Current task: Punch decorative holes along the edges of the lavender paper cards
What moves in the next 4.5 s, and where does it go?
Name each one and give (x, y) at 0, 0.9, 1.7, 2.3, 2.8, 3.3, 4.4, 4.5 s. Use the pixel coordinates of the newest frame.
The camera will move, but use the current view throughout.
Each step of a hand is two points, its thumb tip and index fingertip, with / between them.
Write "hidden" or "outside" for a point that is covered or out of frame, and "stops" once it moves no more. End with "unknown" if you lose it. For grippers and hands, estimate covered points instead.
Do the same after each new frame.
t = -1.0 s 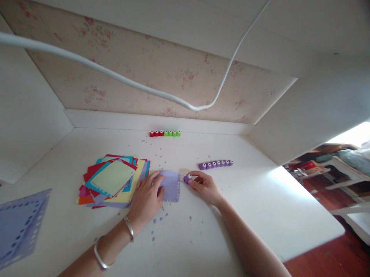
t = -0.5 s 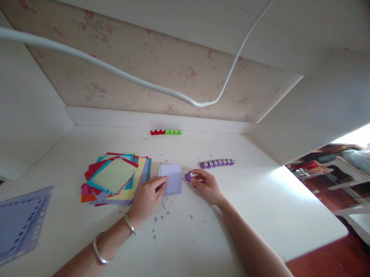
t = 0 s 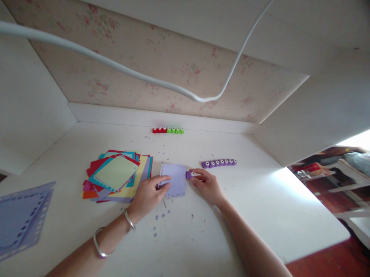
left hand: (169, 184)/(172, 179) (170, 184)/(172, 179) (172, 187)/(175, 181) (181, 203)/(183, 192) stops

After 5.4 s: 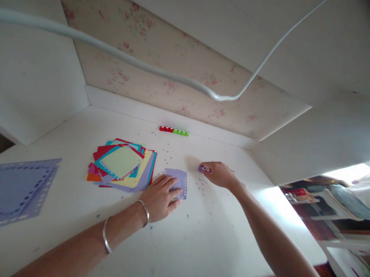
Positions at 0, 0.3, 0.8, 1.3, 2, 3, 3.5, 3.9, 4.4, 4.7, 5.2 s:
green craft punch: (187, 134) (187, 134) (187, 134) (188, 137) (198, 175) (196, 177) (196, 178) (194, 180) (194, 180) stops
left hand: (179, 201)/(184, 191) (180, 201)/(183, 191) (180, 201)/(183, 191) (180, 200)/(183, 189) (177, 197)/(178, 197) (175, 202)/(192, 194) (172, 195)/(184, 192) stops
right hand: (205, 171)/(200, 169) (206, 171)/(199, 168) (194, 144)/(191, 136) (190, 139)/(188, 135) (200, 176)/(199, 171) (197, 180)/(197, 175) (197, 180)/(196, 175) (197, 182)/(194, 177) (196, 183)/(193, 177) stops

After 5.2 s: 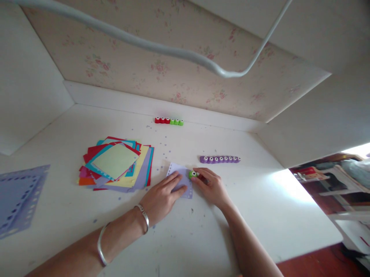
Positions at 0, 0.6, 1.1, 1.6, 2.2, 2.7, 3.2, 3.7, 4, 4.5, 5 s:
left hand: (174, 192)/(187, 187) (183, 199)/(189, 192) stops
right hand: (195, 178)/(192, 171) (196, 174)/(193, 171) (196, 173)/(193, 170) (197, 172)/(194, 170) (197, 173)/(193, 170) (196, 173)/(193, 171) (196, 170)/(193, 172) (194, 171)/(192, 174) (193, 171)/(193, 174) (191, 173)/(194, 174) (196, 174)/(197, 175)

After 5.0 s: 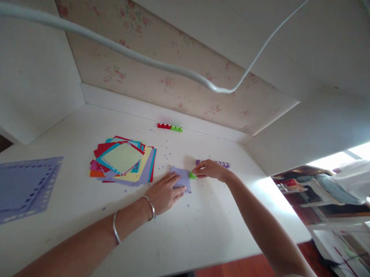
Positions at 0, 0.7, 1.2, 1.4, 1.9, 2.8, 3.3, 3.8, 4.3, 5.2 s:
green craft punch: (193, 175) (202, 178) (226, 160) (227, 155) (200, 155) stops
green craft punch: (180, 129) (180, 129) (180, 129) (180, 129) (180, 129) (181, 129) (185, 135) (196, 171) (193, 171) (190, 173)
left hand: (182, 194)/(186, 189) (181, 193)/(186, 186) (180, 191)/(184, 186) (180, 191)/(184, 187) (180, 191)/(184, 186) (175, 190)/(183, 185) (173, 187)/(183, 182) stops
right hand: (194, 174)/(193, 175) (203, 177)/(201, 177) (228, 161)/(225, 158) (229, 156)/(227, 153) (202, 155)/(200, 154) (185, 133)/(180, 126) (187, 138)/(186, 136) (199, 174)/(197, 169) (196, 175)/(194, 170) (193, 175)/(190, 170)

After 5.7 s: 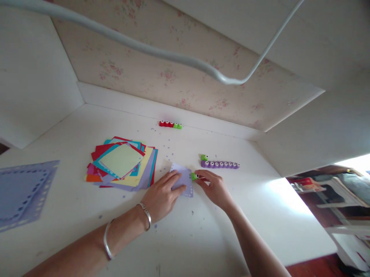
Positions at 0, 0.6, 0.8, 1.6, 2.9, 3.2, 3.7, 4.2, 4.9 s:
green craft punch: (194, 177) (192, 177) (192, 177) (192, 177) (193, 175) (192, 175) (192, 175) (198, 176) (206, 177)
left hand: (177, 190)/(187, 187) (176, 191)/(186, 187) (176, 191)/(186, 187) (177, 193)/(187, 189) (181, 201)/(188, 195) (181, 202)/(188, 196) (180, 201)/(188, 196) (180, 200)/(188, 195) (186, 203)/(188, 194)

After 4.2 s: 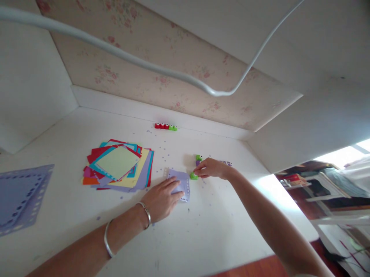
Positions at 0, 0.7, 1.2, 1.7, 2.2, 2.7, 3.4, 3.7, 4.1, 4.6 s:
small lavender paper card: (179, 185) (177, 184) (176, 180) (175, 180) (175, 180) (174, 178) (174, 176) (173, 175) (172, 175) (176, 174)
green craft punch: (193, 175) (201, 176) (207, 154) (205, 157) (206, 155) (203, 158) stops
green craft punch: (175, 129) (175, 129) (175, 129) (175, 129) (175, 129) (175, 129) (175, 128) (179, 135) (196, 173) (193, 179)
left hand: (177, 198)/(184, 193) (183, 201)/(184, 192) (175, 195)/(184, 190) (174, 194)/(183, 188) (176, 193)/(183, 189) (170, 192)/(180, 190) (173, 191)/(179, 187) (175, 195)/(182, 191) (171, 189)/(180, 186) (174, 187)/(183, 187)

